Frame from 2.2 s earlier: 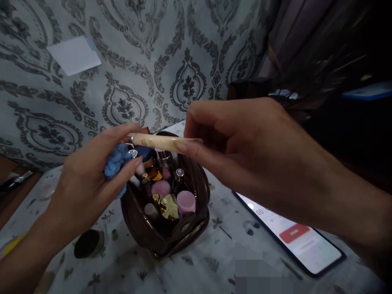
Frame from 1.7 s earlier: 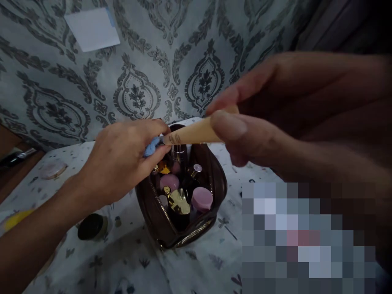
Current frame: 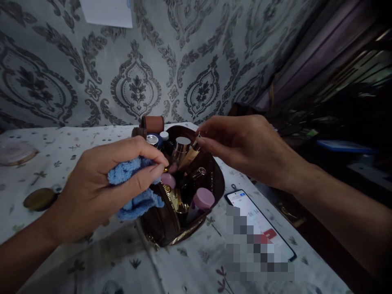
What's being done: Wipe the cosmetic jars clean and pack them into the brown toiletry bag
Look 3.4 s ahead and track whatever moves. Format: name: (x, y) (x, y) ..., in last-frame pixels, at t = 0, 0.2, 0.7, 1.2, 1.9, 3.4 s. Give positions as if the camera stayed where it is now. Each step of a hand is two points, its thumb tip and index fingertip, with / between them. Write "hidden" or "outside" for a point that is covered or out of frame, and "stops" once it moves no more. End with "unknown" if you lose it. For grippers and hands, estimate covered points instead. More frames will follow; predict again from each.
beige cosmetic tube with clear cap: (189, 156) (187, 155) (183, 170) (184, 169) (181, 171) (181, 171)
blue cloth: (136, 188) (135, 189) (137, 190) (127, 194) outside outside
left hand: (159, 163)/(165, 171) (159, 165)/(165, 173) (159, 166)/(166, 175) (150, 165)/(152, 173) outside/(10, 193) outside
right hand: (196, 140)/(197, 144) (197, 137)/(198, 141) (188, 155)/(194, 159) (198, 152)/(197, 153) outside (88, 256)/(73, 236)

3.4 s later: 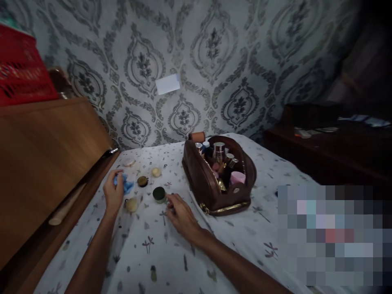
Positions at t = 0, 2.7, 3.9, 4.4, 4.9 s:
blue cloth: (124, 184) (116, 190) (132, 164) (132, 171) (176, 199)
wide pink jar with rose-gold rim: (128, 162) (128, 162) hidden (135, 165) (178, 188)
left hand: (121, 174)/(123, 171) (119, 178)/(120, 182) (136, 159)/(133, 156) (137, 162)/(134, 161) (178, 196)/(180, 187)
right hand: (170, 210)/(162, 197) (168, 212)/(162, 207) (169, 210)/(164, 208) (168, 211)/(163, 209) (184, 183)/(169, 189)

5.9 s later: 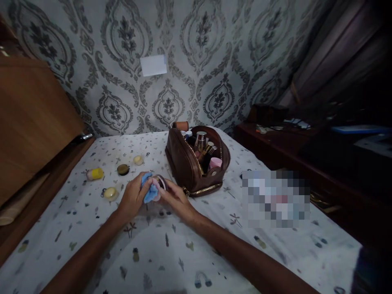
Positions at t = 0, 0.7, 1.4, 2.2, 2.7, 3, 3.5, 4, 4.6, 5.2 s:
blue cloth: (149, 189) (154, 200) (161, 193) (153, 204) (149, 199) (148, 194) (144, 193) (151, 194) (154, 200) (155, 205)
wide pink jar with rose-gold rim: (159, 185) (163, 193) (169, 184) (164, 192) (162, 188) (161, 192) (162, 188) (160, 188) (162, 193) (165, 199)
left hand: (152, 179)/(153, 180) (154, 194)/(163, 184) (160, 202)/(169, 196) (151, 193)/(158, 178) (151, 182)/(155, 176) (151, 187)/(156, 178) (152, 189)/(152, 182) (162, 197)/(156, 176) (164, 204)/(161, 180) (168, 212)/(165, 184)
right hand: (159, 189)/(153, 182) (156, 203)/(161, 179) (172, 178)/(163, 183) (167, 187)/(163, 180) (157, 203)/(165, 180) (155, 206)/(164, 184) (161, 195)/(164, 182) (162, 195)/(162, 192) (163, 193)/(159, 182) (168, 185)/(162, 191)

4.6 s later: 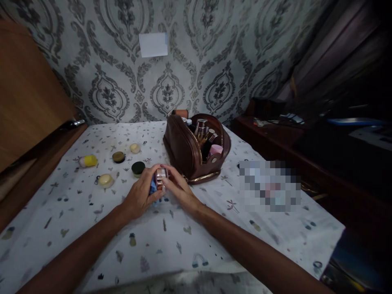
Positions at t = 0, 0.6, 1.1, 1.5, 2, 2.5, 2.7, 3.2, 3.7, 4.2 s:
blue cloth: (153, 185) (154, 190) (151, 188) (147, 185) (151, 179) (156, 184) (156, 188) (179, 141) (168, 141) (167, 143)
wide pink jar with rose-gold rim: (161, 179) (165, 184) (163, 179) (166, 172) (174, 170) (170, 171) (174, 179) (230, 133) (209, 121) (194, 129)
left hand: (163, 189)/(161, 165) (167, 197)/(165, 169) (158, 184)/(157, 168) (157, 157)/(152, 158) (170, 140)/(158, 152) (171, 149)/(166, 157) (173, 152)/(165, 160) (193, 114)/(198, 113) (174, 123)/(186, 128) (175, 123)/(184, 129)
right hand: (163, 178)/(158, 167) (168, 170)/(160, 177) (164, 179)/(160, 182) (178, 180)/(166, 163) (190, 172)/(167, 163) (188, 167)/(174, 164) (182, 183)/(167, 171) (239, 131)/(217, 123) (212, 124)/(214, 108) (200, 134)/(193, 128)

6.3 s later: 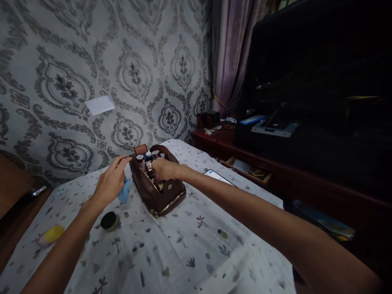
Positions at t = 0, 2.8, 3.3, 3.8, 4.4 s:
blue cloth: (124, 190) hidden hidden hidden (116, 234)
green jar with dark lid: (110, 221) hidden hidden (125, 231) (124, 233)

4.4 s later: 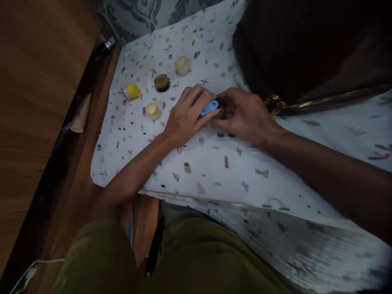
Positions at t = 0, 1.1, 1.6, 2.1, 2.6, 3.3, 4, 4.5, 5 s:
blue cloth: (209, 108) (203, 104) (201, 108) (197, 109) (191, 100) (200, 99) (205, 101) (196, 103) (198, 110)
green jar with dark lid: (222, 110) (217, 105) (219, 107) (209, 113) (219, 94) (220, 90) (223, 98) (215, 96) (214, 94)
left hand: (224, 106)/(214, 99) (222, 116)/(212, 86) (217, 108)/(211, 94) (214, 83)/(202, 108) (191, 77)/(191, 84) (218, 102)/(209, 77) (212, 104)/(226, 85) (218, 108)/(207, 82) (213, 109)/(214, 91)
right hand: (207, 118)/(209, 104) (210, 119)/(211, 101) (211, 119)/(212, 101) (210, 123)/(204, 105) (209, 112)/(217, 87) (228, 89)/(222, 82) (232, 79)/(220, 92) (236, 77)/(222, 88) (218, 103)/(218, 81)

